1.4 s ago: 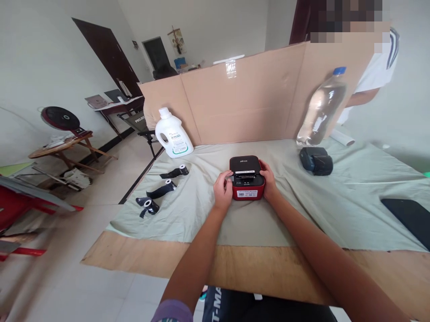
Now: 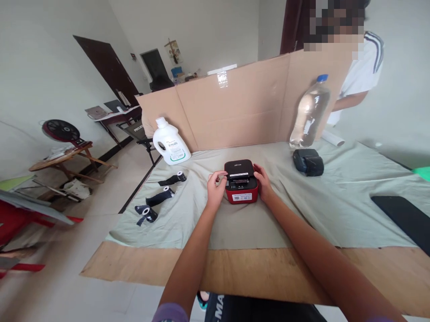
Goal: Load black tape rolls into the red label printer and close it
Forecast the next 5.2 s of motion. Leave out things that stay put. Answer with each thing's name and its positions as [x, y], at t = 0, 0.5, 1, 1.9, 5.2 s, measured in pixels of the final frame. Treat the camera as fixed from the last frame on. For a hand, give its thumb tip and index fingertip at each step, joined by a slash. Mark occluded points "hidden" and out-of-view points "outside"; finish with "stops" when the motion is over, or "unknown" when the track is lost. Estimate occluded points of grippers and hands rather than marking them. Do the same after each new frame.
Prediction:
red and black label printer: [241, 182] [240, 182] [241, 182] [239, 182] [182, 166]
left hand: [224, 178]/[227, 173] [227, 179]/[226, 164] [227, 178]/[228, 166] [225, 176]/[226, 170] [165, 162]/[168, 161]
right hand: [253, 172]/[253, 165] [252, 174]/[251, 164] [252, 173]/[251, 164] [253, 172]/[251, 163] [195, 160]/[192, 159]

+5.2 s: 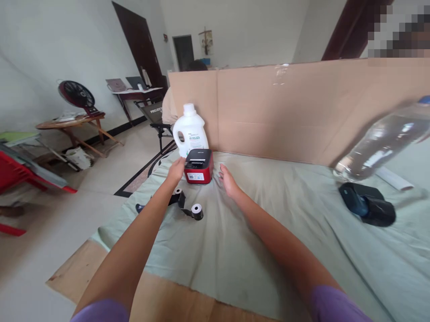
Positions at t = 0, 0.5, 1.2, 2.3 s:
small dark blue label printer: [366, 205] [363, 203] [291, 215] [283, 227]
left hand: [182, 158]/[185, 157] [276, 249]/[281, 233] [271, 248]/[270, 222] [264, 218]/[264, 210]
right hand: [220, 165]/[214, 162] [357, 206]/[393, 199] [281, 228]/[306, 208] [307, 222]/[304, 208]

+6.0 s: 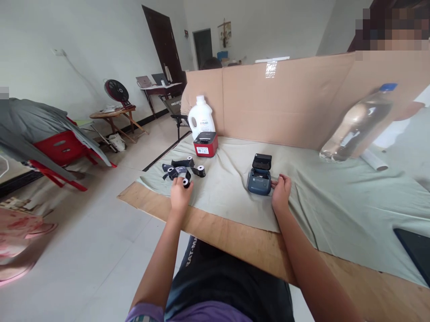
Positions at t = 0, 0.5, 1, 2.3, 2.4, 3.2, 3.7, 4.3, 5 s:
black tape roll: [201, 171] [201, 171] [210, 166] [247, 176] [250, 176] [259, 181] [259, 181] [260, 178] hidden
left hand: [191, 182]/[187, 182] [195, 176]/[191, 168] [211, 169]/[211, 164] [248, 172]/[248, 169] [252, 174]/[253, 170] [262, 187]/[257, 172] [263, 189]/[262, 178] [264, 190]/[267, 187] [262, 194]/[267, 194]
right hand: [280, 177]/[278, 174] [278, 177]/[278, 175] [279, 178]/[278, 175] [259, 180]/[257, 173] [256, 181]/[254, 173] [266, 172]/[261, 168] [263, 174]/[259, 170] [265, 165]/[270, 156] [262, 174]/[262, 164]

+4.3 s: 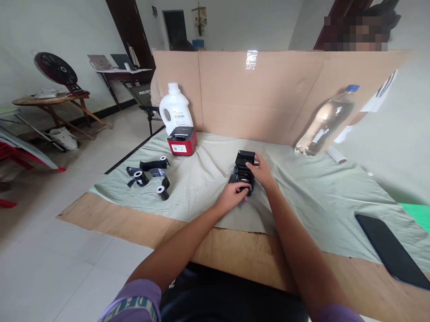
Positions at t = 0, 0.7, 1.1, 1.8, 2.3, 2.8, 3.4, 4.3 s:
left hand: [248, 190]/[251, 187] [246, 194]/[251, 194] [243, 188]/[248, 182] [236, 170]/[236, 172] [237, 170]/[236, 174] [236, 171]/[235, 175] stops
right hand: [248, 163]/[252, 153] [245, 173]/[244, 162] stops

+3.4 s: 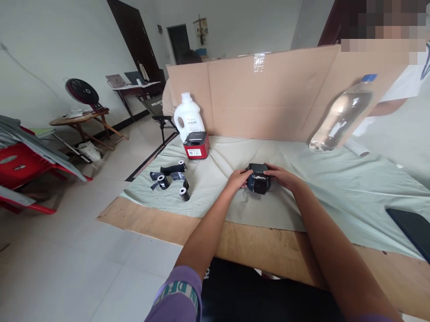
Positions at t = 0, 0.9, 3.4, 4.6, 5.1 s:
small dark blue label printer: [258, 179] [258, 179] [315, 163] [328, 164] [328, 164]
left hand: [252, 171]/[251, 176] [251, 169]/[250, 177] [313, 177]/[305, 162] [197, 132]/[187, 128] [192, 139]/[180, 140]
right hand: [262, 172]/[260, 164] [261, 172]/[259, 165] [339, 153]/[324, 152] [247, 157]/[247, 144] [195, 154]/[205, 139]

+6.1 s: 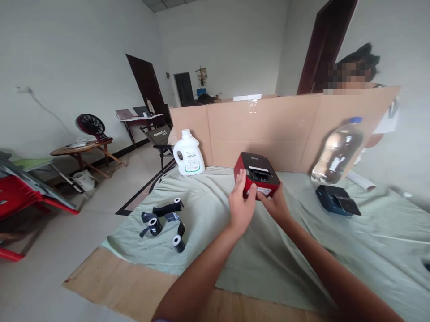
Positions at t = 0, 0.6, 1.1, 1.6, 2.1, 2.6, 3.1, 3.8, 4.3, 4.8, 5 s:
red and black label printer: [257, 176] [274, 211] [267, 212] [267, 211] [266, 210] [266, 211] [266, 211] [266, 212] [265, 212] [263, 211] [262, 211]
black tape roll: hidden hidden hidden hidden hidden hidden [265, 201] hidden hidden [204, 196] [196, 201]
left hand: [253, 184]/[246, 169] [266, 226]/[256, 207] [260, 223]/[250, 206] [253, 218]/[252, 208] [252, 213]/[253, 209] [249, 208]/[252, 211] [251, 213]/[253, 207] stops
right hand: [256, 191]/[269, 174] [275, 230]/[291, 208] [272, 231]/[286, 207] [272, 232]/[284, 207] [272, 231]/[282, 208] [272, 231]/[281, 207] [279, 228]/[281, 207] [267, 197]/[268, 200] [257, 195]/[262, 195] [203, 198]/[204, 195] [194, 204]/[196, 198]

